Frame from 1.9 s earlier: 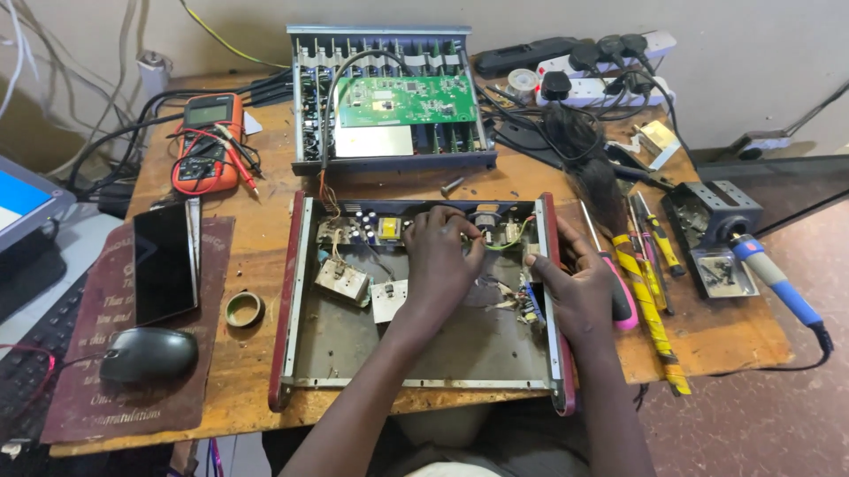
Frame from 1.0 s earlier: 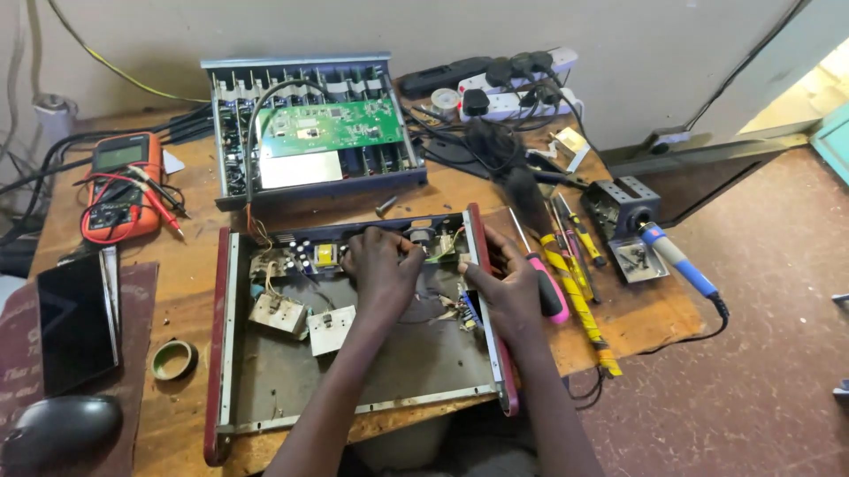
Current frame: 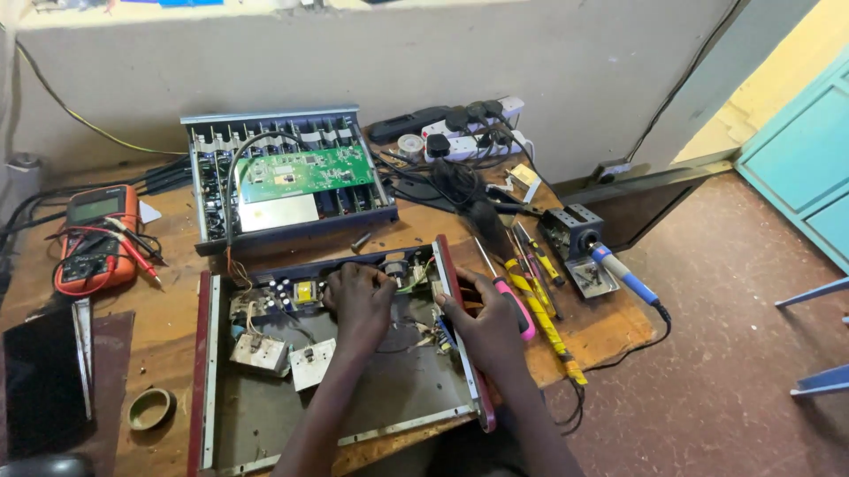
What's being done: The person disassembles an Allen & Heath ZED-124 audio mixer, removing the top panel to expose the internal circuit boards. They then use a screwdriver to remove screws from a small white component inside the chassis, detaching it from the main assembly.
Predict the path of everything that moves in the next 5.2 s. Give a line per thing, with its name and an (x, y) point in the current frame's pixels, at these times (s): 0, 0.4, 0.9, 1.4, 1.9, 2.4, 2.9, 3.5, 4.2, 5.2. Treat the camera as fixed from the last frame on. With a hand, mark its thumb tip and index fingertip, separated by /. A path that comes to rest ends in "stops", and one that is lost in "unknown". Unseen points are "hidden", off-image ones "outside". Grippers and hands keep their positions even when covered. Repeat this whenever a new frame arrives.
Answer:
long power supply circuit board: (332, 288) (331, 289) (333, 290) (327, 288) (332, 288) (327, 265) (283, 231) (320, 287) (302, 300) (302, 300)
small blue circuit board: (440, 334) (440, 334) (440, 334) (440, 334) (440, 334) (440, 334) (440, 334) (440, 334) (431, 334) (304, 283)
white finned heatsink block: (439, 294) (439, 294) (439, 294) (439, 294) (439, 294) (439, 294) (439, 294) (439, 294) (419, 292) (288, 268)
yellow-green ground wire: (415, 278) (415, 278) (420, 265) (426, 252) (432, 238) (433, 236) (426, 236) (435, 236) (436, 234) (393, 258)
left hand: (392, 285)/(387, 293) (389, 284)/(386, 294) (391, 279)/(384, 283) (426, 249)/(431, 220) (368, 303)/(360, 287) (360, 282)/(346, 249) (317, 249)/(291, 214) (370, 297)/(368, 268) (420, 323)/(415, 272) (276, 289)/(267, 265)
right hand: (443, 295)/(457, 272) (433, 286)/(453, 258) (433, 288)/(456, 258) (423, 262)/(435, 256) (430, 253)/(436, 249) (428, 253)/(437, 249) (427, 251)/(435, 248) (432, 248)/(441, 251) (431, 248)/(440, 251) (425, 251)/(444, 234)

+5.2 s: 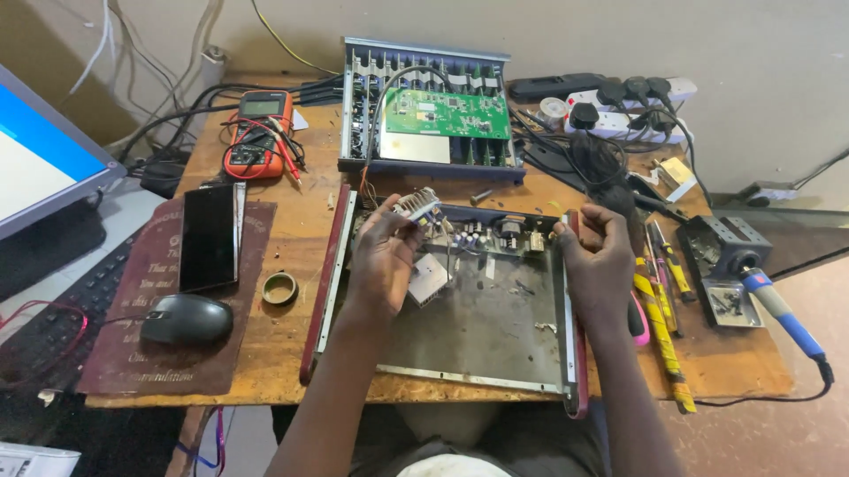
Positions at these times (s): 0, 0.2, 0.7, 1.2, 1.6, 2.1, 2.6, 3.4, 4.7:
pink and black screwdriver: (635, 313) (635, 313) (635, 313) (635, 313) (635, 313) (635, 313) (635, 313) (635, 313) (643, 284)
small blue circuit board: (430, 223) (435, 222) (432, 231) (459, 225) (521, 209) (549, 227) (520, 261) (506, 321) (528, 323)
white finned heatsink block: (417, 204) (406, 194) (404, 194) (421, 197) (500, 177) (515, 214) (492, 233) (501, 285) (534, 288)
white square heatsink with transistor: (426, 277) (426, 277) (426, 277) (426, 277) (427, 273) (436, 278) (407, 276) (424, 293) (421, 298)
left hand: (410, 221)/(399, 196) (410, 220)/(383, 182) (412, 232)/(382, 182) (439, 223)/(394, 176) (445, 278)/(428, 223) (434, 307)/(423, 266) (411, 308)/(407, 261) (428, 319)/(415, 269) (543, 340)/(536, 282)
right hand: (561, 223)/(586, 211) (551, 232)/(571, 210) (501, 240)/(494, 212) (462, 242)/(461, 228) (537, 212)/(532, 221) (565, 225)/(564, 218) (531, 266)/(540, 258) (489, 328)/(506, 307) (622, 314)/(635, 282)

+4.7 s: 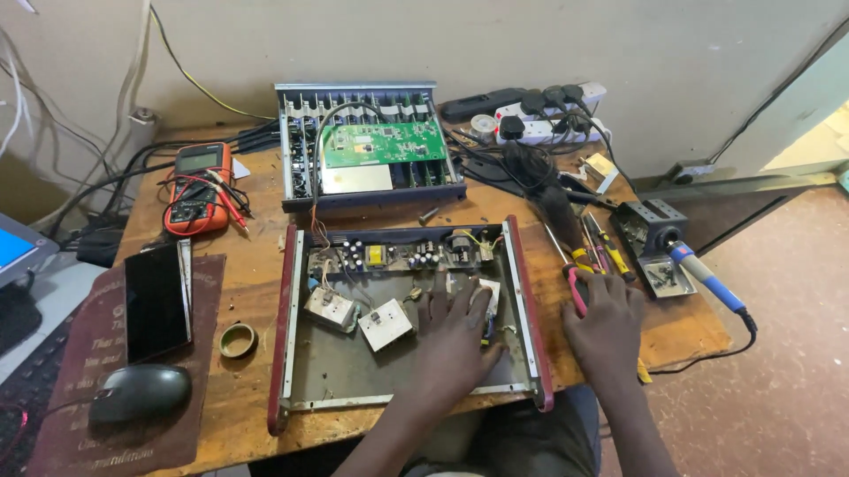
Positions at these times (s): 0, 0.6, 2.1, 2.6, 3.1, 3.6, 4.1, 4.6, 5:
pink and black screwdriver: (572, 278) (575, 267) hidden hidden hidden hidden hidden hidden (527, 317)
small blue circuit board: (487, 331) (451, 323) (449, 324) (449, 324) (449, 324) (449, 324) (449, 324) (449, 324) (457, 322)
white finned heatsink block: (488, 297) (467, 301) (472, 294) stops
black smartphone screen: (157, 301) (157, 301) (151, 273) (146, 277) (100, 276) (65, 307) (106, 294) (123, 295) (130, 315)
white phone frame: hidden hidden hidden hidden (153, 291) (145, 295) (196, 288) (187, 300) (200, 300)
left hand: (502, 345)/(487, 291) (451, 334)/(445, 292) (203, 294)/(122, 285) (192, 290)/(113, 284) (143, 308)/(62, 291) (117, 317)/(24, 316) (142, 307)/(63, 294) (159, 318)/(95, 287) (263, 300)/(240, 257)
right hand: (571, 306)/(577, 274) (582, 277)/(589, 247) unknown

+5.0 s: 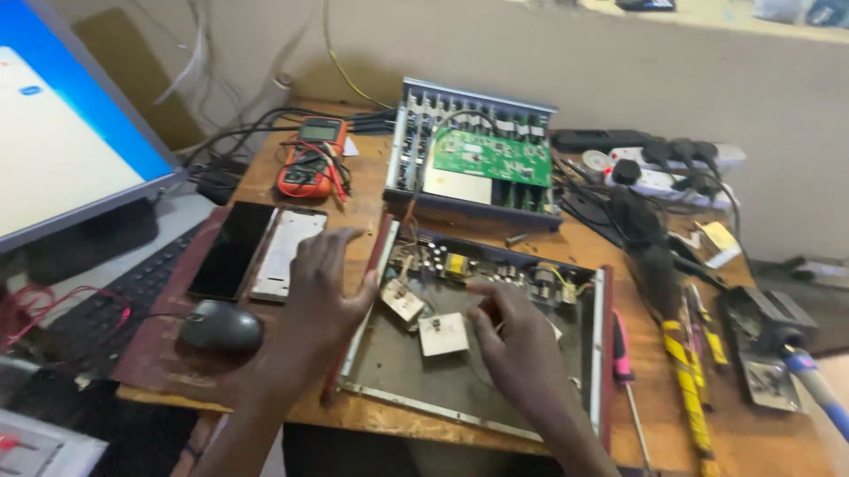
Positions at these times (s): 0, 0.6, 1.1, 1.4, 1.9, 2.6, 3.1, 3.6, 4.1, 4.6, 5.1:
pink and black screwdriver: (625, 378) (648, 334) (674, 308) (665, 335) (672, 326) (640, 318) (641, 318) (631, 328) (629, 321) stops
left hand: (368, 279)/(360, 235) (566, 372)/(542, 315) (559, 365)/(527, 326) (553, 368)/(527, 325) (565, 371)/(550, 328) (561, 364)/(550, 332) stops
right hand: (469, 313)/(465, 294) (625, 332)/(644, 315) (637, 306)/(663, 278) (646, 285)/(664, 253) (660, 310)/(724, 275) (632, 313)/(691, 280) (636, 314)/(691, 280) (625, 317)/(609, 275) (634, 275)/(606, 283) (654, 276)/(648, 260) (678, 293)/(634, 255)

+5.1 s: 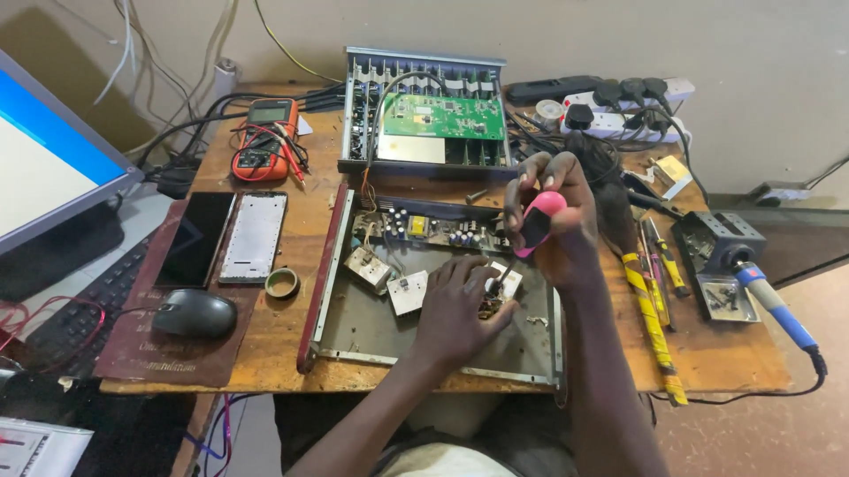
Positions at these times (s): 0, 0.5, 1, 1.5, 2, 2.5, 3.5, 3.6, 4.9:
pink and black screwdriver: (529, 236) (531, 223) (563, 205) (571, 202) (581, 202) (579, 194) (432, 217) (445, 214) (573, 245)
small blue circuit board: (491, 301) (495, 307) (496, 307) (502, 318) (498, 319) (487, 318) (430, 326) (430, 326) (492, 308)
white finned heatsink block: (504, 281) (508, 280) (511, 279) (518, 284) (517, 282) (503, 286) (437, 301) (437, 301) (498, 279)
left hand: (512, 302)/(496, 273) (482, 281)/(502, 276) (498, 287)/(500, 282) (506, 286)/(498, 275) (508, 283)/(496, 277) (506, 271)/(490, 272) (224, 258)/(242, 240) (218, 257)/(235, 237) (508, 333)/(473, 284)
right hand: (583, 209)/(547, 182) (550, 188)/(531, 172) (610, 146)/(547, 154) (620, 144)/(557, 151) (637, 140)/(573, 150) (638, 133)/(579, 156) (456, 158)/(420, 189) (471, 158)/(433, 189) (626, 188)/(588, 205)

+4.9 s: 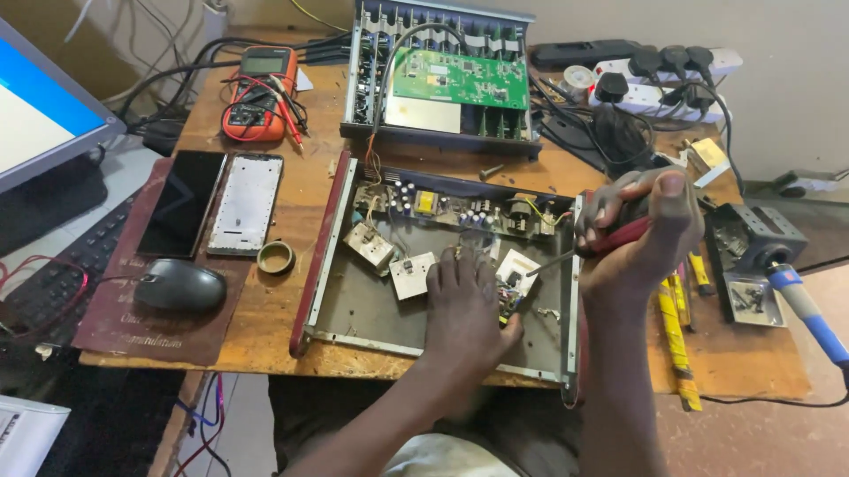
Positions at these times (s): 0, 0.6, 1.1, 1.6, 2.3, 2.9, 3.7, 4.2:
pink and black screwdriver: (608, 240) (611, 240) (593, 244) (588, 244) (500, 228) (435, 217) (373, 228) (402, 215)
white finned heatsink block: (517, 273) (515, 267) (519, 269) (517, 267) (506, 269) (495, 271) stops
left hand: (516, 323)/(482, 268) (501, 309)/(479, 274) (507, 309)/(485, 278) (521, 307)/(485, 278) (425, 301)/(393, 255) (422, 302)/(391, 264) stops
right hand: (683, 177)/(630, 194) (642, 184)/(616, 212) (605, 191)/(584, 223) (595, 191)/(583, 220) (539, 161)/(516, 192) (437, 155)/(429, 187) (330, 196)/(349, 190) (390, 179)/(401, 172)

